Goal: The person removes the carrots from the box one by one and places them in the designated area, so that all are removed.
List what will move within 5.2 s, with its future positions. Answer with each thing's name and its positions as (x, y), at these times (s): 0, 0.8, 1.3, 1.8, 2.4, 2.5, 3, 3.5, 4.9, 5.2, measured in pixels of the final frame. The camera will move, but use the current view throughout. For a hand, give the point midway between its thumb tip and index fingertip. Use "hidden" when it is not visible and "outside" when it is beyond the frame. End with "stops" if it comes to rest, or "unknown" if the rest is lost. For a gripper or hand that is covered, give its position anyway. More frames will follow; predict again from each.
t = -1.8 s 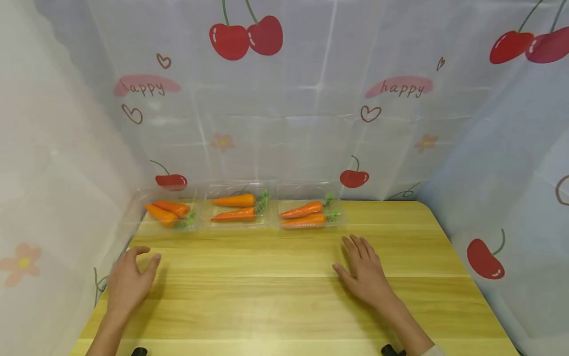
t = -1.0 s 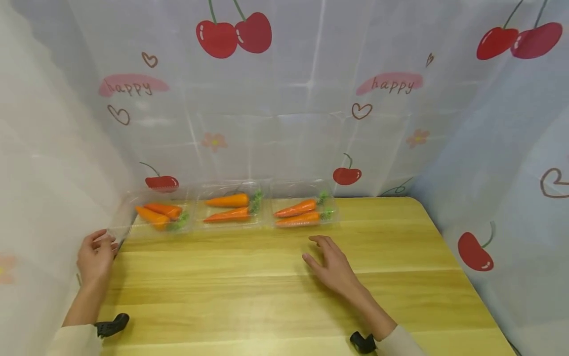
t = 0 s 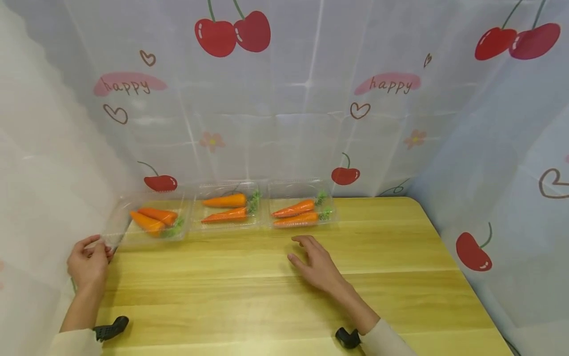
clear plastic clamshell box: (149, 219) (143, 231) (139, 244) (135, 256) (137, 267) (138, 268) (141, 276) (158, 275) (219, 265) (232, 266)
dark orange carrot: (160, 216) (154, 227) (152, 237) (148, 248) (152, 260) (153, 259) (157, 266) (173, 266) (227, 256) (238, 257)
light orange carrot: (148, 222) (141, 236) (140, 247) (135, 259) (139, 270) (139, 271) (142, 278) (159, 277) (217, 266) (227, 267)
left hand: (104, 239) (94, 260) (89, 271) (80, 284) (80, 297) (81, 299) (85, 304) (110, 295) (176, 281) (189, 279)
right hand: (292, 247) (252, 251) (220, 257) (193, 260) (187, 266) (187, 268) (192, 275) (209, 275) (266, 267) (278, 268)

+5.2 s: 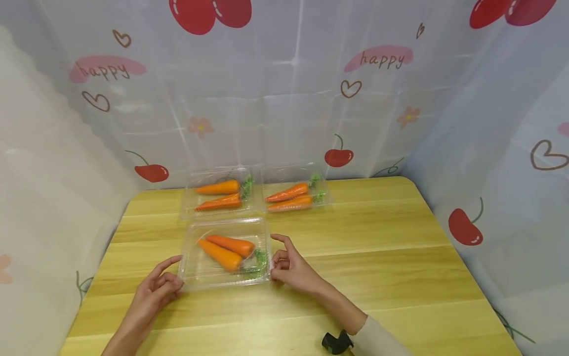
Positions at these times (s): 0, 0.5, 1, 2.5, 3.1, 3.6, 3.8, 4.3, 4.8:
clear plastic clamshell box: (226, 253) (248, 253) (271, 251) (290, 250) (291, 251) (292, 254) stops
dark orange carrot: (232, 244) (252, 244) (274, 241) (292, 238) (292, 242) (293, 243) (292, 243) (294, 246) (295, 252)
light orange carrot: (221, 255) (242, 255) (264, 250) (283, 248) (284, 251) (284, 254) (284, 253) (286, 257) (287, 263)
left hand: (183, 268) (205, 267) (230, 260) (254, 267) (258, 278) (252, 275) stops
right hand: (272, 254) (293, 246) (315, 244) (336, 252) (334, 257) (336, 259) (336, 258) (339, 261) (342, 258)

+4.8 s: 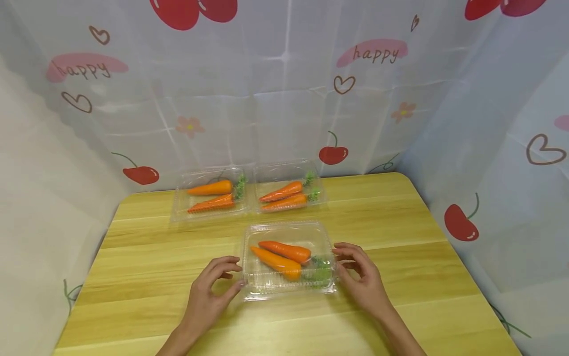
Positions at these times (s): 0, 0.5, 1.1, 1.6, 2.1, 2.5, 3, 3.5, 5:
left hand: (246, 276) (244, 258) (239, 210) (242, 199) (243, 197) (245, 197) (240, 225) (244, 250) (253, 253)
right hand: (337, 259) (338, 243) (332, 204) (324, 204) (323, 205) (325, 207) (330, 215) (300, 255) (296, 257)

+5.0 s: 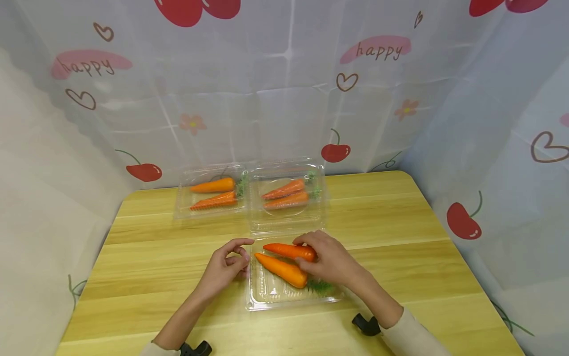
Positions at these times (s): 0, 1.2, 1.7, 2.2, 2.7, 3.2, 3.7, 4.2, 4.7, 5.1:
dark orange carrot: (293, 251) (366, 216) (398, 200) (408, 192) stops
right hand: (298, 254) (373, 217) (404, 200) (414, 193) (418, 189) (418, 188) (406, 186) (356, 200) (310, 242) (294, 261)

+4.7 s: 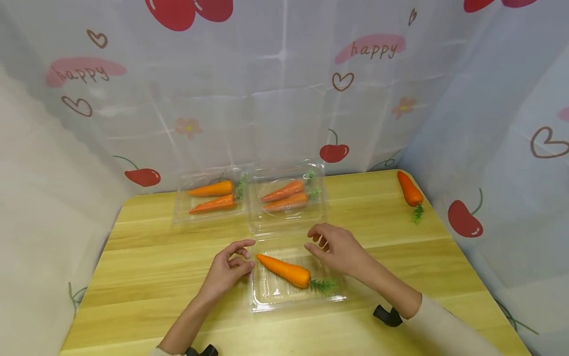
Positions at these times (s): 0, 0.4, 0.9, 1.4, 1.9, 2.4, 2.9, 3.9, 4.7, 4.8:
light orange carrot: (286, 271) (286, 270) (285, 268) (284, 269) (286, 261) (304, 239) (347, 208) (393, 191) stops
right hand: (309, 243) (294, 263) (292, 277) (292, 276) (294, 266) (309, 245) (353, 215) (396, 193) stops

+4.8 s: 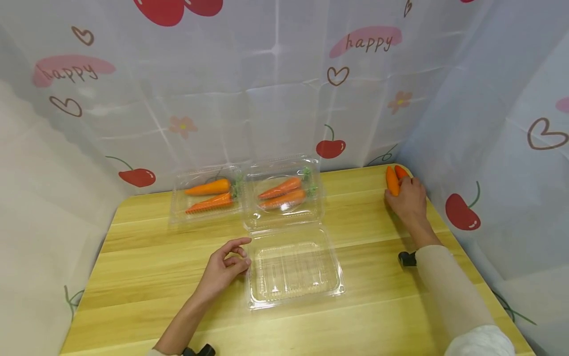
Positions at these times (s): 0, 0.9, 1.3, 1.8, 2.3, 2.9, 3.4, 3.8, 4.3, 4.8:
clear plastic clamshell box: (293, 267) (293, 267) (293, 267) (294, 268) (291, 266) (280, 271) (263, 278) (246, 280) (217, 286) (188, 290)
left hand: (253, 251) (253, 252) (253, 253) (251, 249) (250, 246) (237, 251) (218, 259) (200, 264) (171, 270) (141, 277)
right hand: (397, 187) (387, 188) (349, 214) (327, 228) (327, 229) (317, 232) (299, 236) (282, 237) (255, 241) (229, 246)

